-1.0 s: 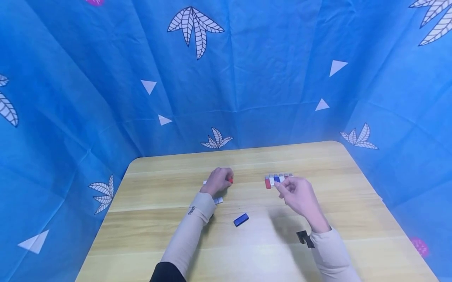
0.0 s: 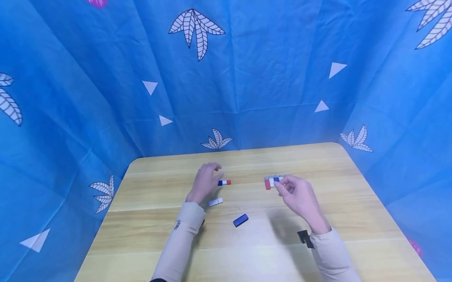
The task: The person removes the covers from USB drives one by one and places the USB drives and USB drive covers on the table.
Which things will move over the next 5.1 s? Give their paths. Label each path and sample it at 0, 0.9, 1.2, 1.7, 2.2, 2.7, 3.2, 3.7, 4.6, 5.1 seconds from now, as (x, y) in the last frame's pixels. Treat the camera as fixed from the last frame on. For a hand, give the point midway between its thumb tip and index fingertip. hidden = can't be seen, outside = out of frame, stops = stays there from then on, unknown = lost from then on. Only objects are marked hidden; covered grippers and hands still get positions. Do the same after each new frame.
blue USB drive: (242, 219) (242, 219) (242, 219) (243, 220) (244, 212) (247, 193) (246, 189) (243, 194) stops
blue USB cap: (236, 223) (236, 223) (236, 223) (236, 223) (237, 213) (240, 194) (237, 189) (233, 194) (236, 199) (236, 198)
left hand: (219, 172) (191, 204) (194, 207) (197, 208) (201, 207) (215, 202) (232, 193) (238, 197) stops
right hand: (274, 187) (246, 195) (238, 209) (239, 224) (240, 217) (242, 197) (241, 193) (238, 198) (241, 205) (240, 204)

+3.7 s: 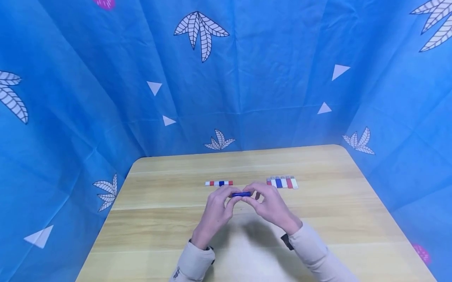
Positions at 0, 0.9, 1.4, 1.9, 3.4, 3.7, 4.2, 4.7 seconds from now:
blue USB drive: (245, 194) (245, 198) (245, 197) (290, 173) (270, 170) (265, 178) (263, 185) (263, 186)
blue USB cap: (235, 194) (238, 199) (238, 198) hidden (231, 175) stops
right hand: (239, 198) (242, 205) (241, 205) (286, 182) (269, 177) (264, 186) (262, 195) (263, 196)

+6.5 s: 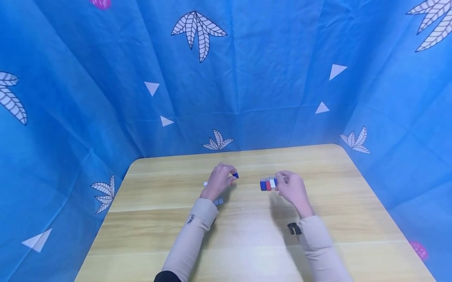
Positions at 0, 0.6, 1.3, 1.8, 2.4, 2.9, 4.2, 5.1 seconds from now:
white USB drive: (217, 203) (217, 203) (217, 203) (217, 203) (217, 203) (217, 203) (214, 201) (225, 181)
white USB cap: (221, 201) (221, 201) (221, 201) (221, 201) (221, 201) (221, 201) hidden (219, 186)
left hand: (234, 177) (234, 183) (233, 182) (216, 168) (188, 195) (183, 203) (191, 204) (210, 195)
right hand: (275, 174) (279, 176) (280, 176) (280, 174) (249, 177) (220, 193) (213, 204) (221, 180)

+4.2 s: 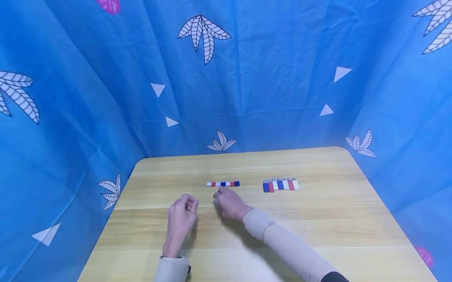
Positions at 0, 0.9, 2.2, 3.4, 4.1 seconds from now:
white USB drive: (216, 201) (227, 181) (235, 193) (273, 171) (263, 168)
white USB cap: hidden (221, 186) (231, 194) (223, 203) (217, 193)
left hand: (193, 203) (212, 195) (234, 194) (224, 200) (217, 188)
right hand: (215, 204) (223, 180) (234, 195) (271, 172) (262, 175)

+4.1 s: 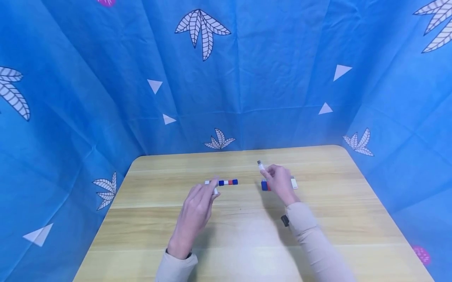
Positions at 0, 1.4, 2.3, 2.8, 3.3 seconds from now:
white USB drive: (261, 167) (259, 185) stops
white USB cap: (215, 192) (229, 191) (239, 175) (243, 177) hidden
left hand: (215, 187) (227, 192) (237, 176) (239, 178) unknown
right hand: (260, 173) (260, 193) (274, 179) (276, 178) unknown

